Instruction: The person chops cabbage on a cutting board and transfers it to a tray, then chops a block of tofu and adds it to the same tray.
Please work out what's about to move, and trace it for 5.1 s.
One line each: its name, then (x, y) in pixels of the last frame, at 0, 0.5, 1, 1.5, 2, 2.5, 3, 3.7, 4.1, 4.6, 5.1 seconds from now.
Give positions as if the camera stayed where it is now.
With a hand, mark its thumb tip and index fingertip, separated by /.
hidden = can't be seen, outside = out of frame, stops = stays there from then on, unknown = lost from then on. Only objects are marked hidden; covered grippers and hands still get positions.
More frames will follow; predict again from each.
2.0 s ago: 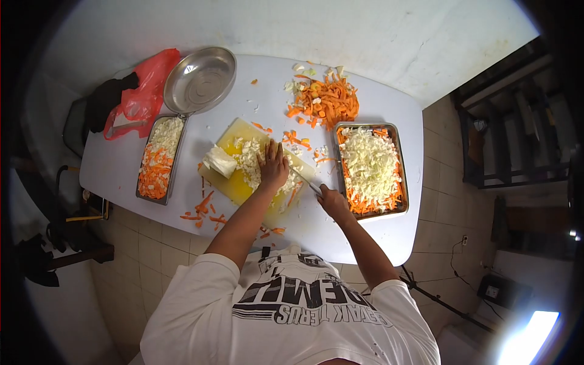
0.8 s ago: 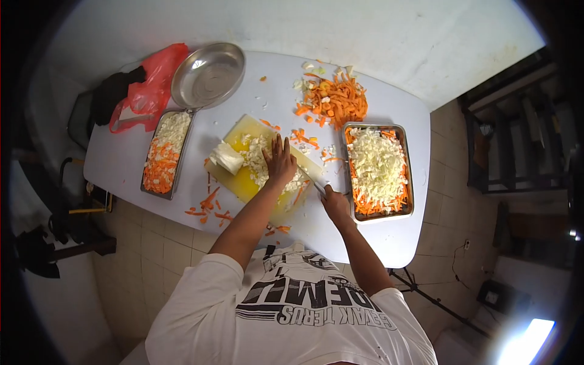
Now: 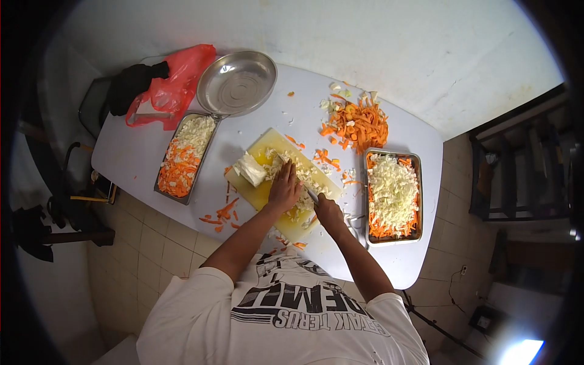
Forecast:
kitchen knife: (308, 191) (304, 201) (301, 203) (304, 202) (303, 201) (313, 234) (315, 237) (311, 223) (300, 222) (311, 176) (341, 172)
chopped cabbage: (299, 176) (300, 180) (300, 179) (300, 180) (300, 181) (295, 182) (295, 182) (295, 182) (295, 182) (291, 183) (295, 191)
left hand: (301, 182)/(292, 164) (296, 192)/(291, 173) (296, 193)/(290, 176) (298, 193)/(291, 175) (296, 192)/(288, 174) (271, 212)/(262, 197) (261, 227)/(255, 212) (213, 278)/(216, 271) (232, 307)/(234, 303) (248, 305)/(248, 303) (240, 305)/(243, 303)
right hand: (315, 204)/(321, 200) (311, 215)/(316, 212) (307, 216)/(313, 214) (310, 216)/(316, 213) (312, 213)/(314, 211) (329, 252)/(335, 247) (328, 249)/(334, 245) (324, 243)/(331, 242) (318, 245)/(327, 245) (323, 193)/(332, 190) (348, 177)/(351, 171)

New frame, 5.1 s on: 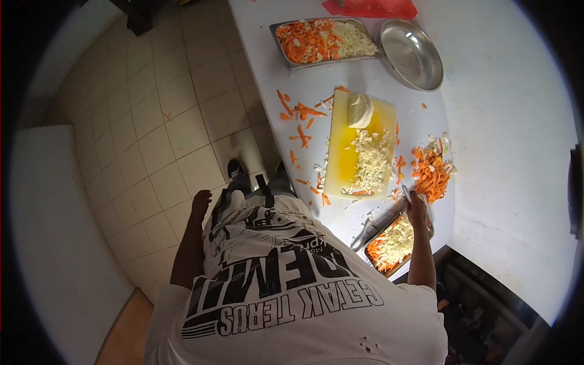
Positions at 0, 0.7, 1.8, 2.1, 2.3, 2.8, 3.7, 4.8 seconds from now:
kitchen knife: (404, 189) (400, 157) (395, 200) (367, 211) (362, 202) (367, 198) (366, 189) (359, 181)
chopped cabbage: (371, 162) (371, 162) (371, 162) (371, 162) (371, 162) (368, 164) (370, 161) (359, 149)
left hand: (209, 191)/(211, 192) (207, 213)/(209, 211) (208, 173)/(209, 174) (212, 151)/(214, 150) (236, 137)/(237, 132) (312, 145)/(312, 139) (372, 183)/(385, 156) (374, 141)/(374, 136)
right hand: (405, 197)/(410, 196) (404, 186)/(409, 188) (375, 224)/(376, 225) (342, 231)/(340, 235) (341, 226)/(343, 231) (350, 220)/(353, 222) (344, 214)/(348, 217) (342, 202)/(347, 203)

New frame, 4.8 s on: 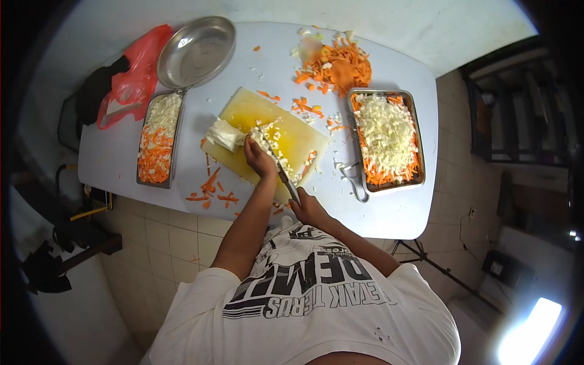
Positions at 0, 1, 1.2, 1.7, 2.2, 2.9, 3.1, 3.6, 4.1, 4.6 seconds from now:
kitchen knife: (282, 173) (335, 184) (373, 193) (399, 191) (354, 189) (329, 183) (314, 186) (303, 177) (293, 184) (288, 178)
chopped cabbage: (263, 148) (328, 143) (384, 151) (277, 144) (279, 153) (284, 150) (281, 151) (276, 151) stops
left hand: (250, 140)/(249, 134) (325, 136)/(325, 128) (387, 142)/(388, 135) (406, 156)/(414, 140) (277, 135)/(269, 119) (290, 166)/(282, 137) (286, 169)/(272, 140) (283, 168)/(264, 143) (266, 172)/(248, 150) (265, 173)/(249, 154)
right hand: (291, 202)/(297, 196) (330, 212)/(336, 214) (357, 212)/(360, 217) (380, 206)/(385, 210) (345, 223)/(349, 221) (334, 217)/(339, 205) (328, 220)/(330, 199) (324, 212)/(323, 192) (317, 217)/(314, 196) (313, 210)/(310, 190)

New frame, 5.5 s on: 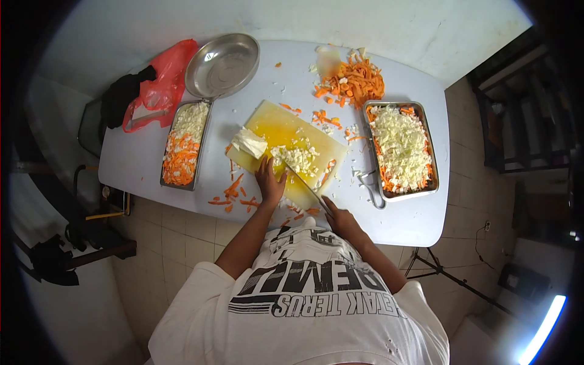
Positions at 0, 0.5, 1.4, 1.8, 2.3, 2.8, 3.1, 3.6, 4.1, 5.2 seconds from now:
kitchen knife: (306, 184) (328, 160) (326, 171) (319, 181) (308, 191) (294, 181) (301, 176) (300, 173) (323, 161) (430, 160)
chopped cabbage: (297, 161) (301, 158) (301, 164) (304, 165) (300, 160) (282, 159) (290, 152) (287, 154) (309, 137) (408, 165)
left hand: (285, 173)/(271, 157) (295, 159)/(280, 146) (293, 146)/(289, 132) (301, 158)/(300, 146) (295, 152)/(297, 149) (271, 152)/(278, 147) (278, 143)/(285, 140) (278, 145)/(284, 141) (304, 130)/(310, 126) (429, 155)/(424, 157)
right hand: (327, 216)/(326, 196) (343, 195)/(345, 175) (342, 205)/(342, 186) (325, 218)/(331, 200) (308, 219)/(315, 199) (301, 215)/(307, 192) (307, 210)/(313, 188) (308, 209)/(312, 187) (327, 199)/(335, 177) (421, 187)/(422, 176)

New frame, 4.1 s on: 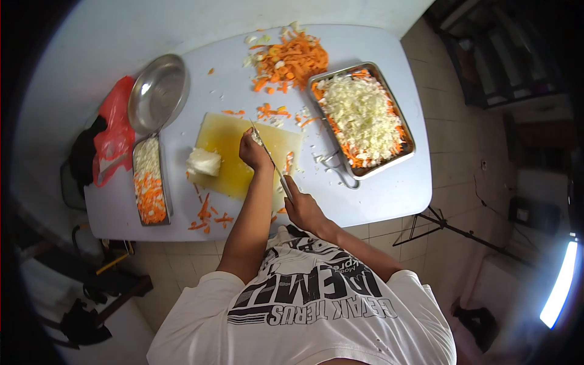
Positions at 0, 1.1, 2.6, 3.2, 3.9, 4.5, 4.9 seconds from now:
kitchen knife: (273, 162) (394, 126) (344, 166) (305, 175) (324, 184) (326, 201) (318, 194)
chopped cabbage: (256, 139) (376, 133) hidden hidden hidden hidden hidden
left hand: (247, 134)/(254, 128) (392, 120)/(388, 123) (253, 147)/(250, 135) (258, 188)/(264, 179) (265, 168)/(266, 162) (378, 144)/(383, 139) (291, 141)/(292, 128)
right hand: (287, 201)/(290, 176) (388, 161)/(389, 146) (359, 210)/(363, 190) (327, 214)/(327, 193) (339, 221)/(341, 201) (337, 235)/(341, 217) (334, 231)/(336, 212)

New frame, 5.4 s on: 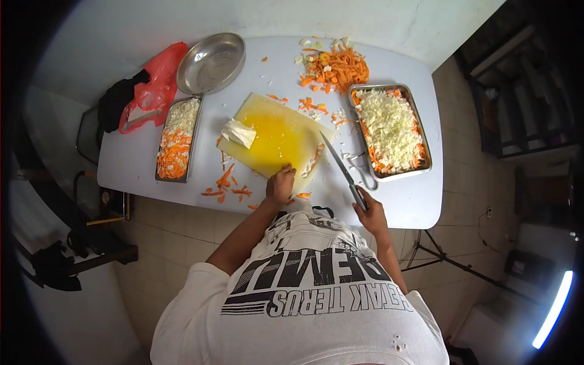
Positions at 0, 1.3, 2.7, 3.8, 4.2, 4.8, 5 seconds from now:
kitchen knife: (342, 168) (336, 187) (283, 160) (300, 163) (279, 171) (253, 143) (252, 142)
white block of tofu or cabbage: (239, 133) (239, 134) (239, 134) (253, 140) stops
left hand: (291, 177)/(293, 172) (231, 128)/(224, 112) (230, 141)/(231, 120) (244, 156)/(255, 121) (263, 149)/(249, 122) (256, 152)/(250, 122) (256, 151)/(249, 122)
right hand: (355, 206)/(358, 188) (339, 231)/(348, 214) (287, 204)/(293, 198) (287, 200)/(292, 204) (282, 207)/(289, 202) (263, 182)/(262, 156) (263, 181)/(260, 155)

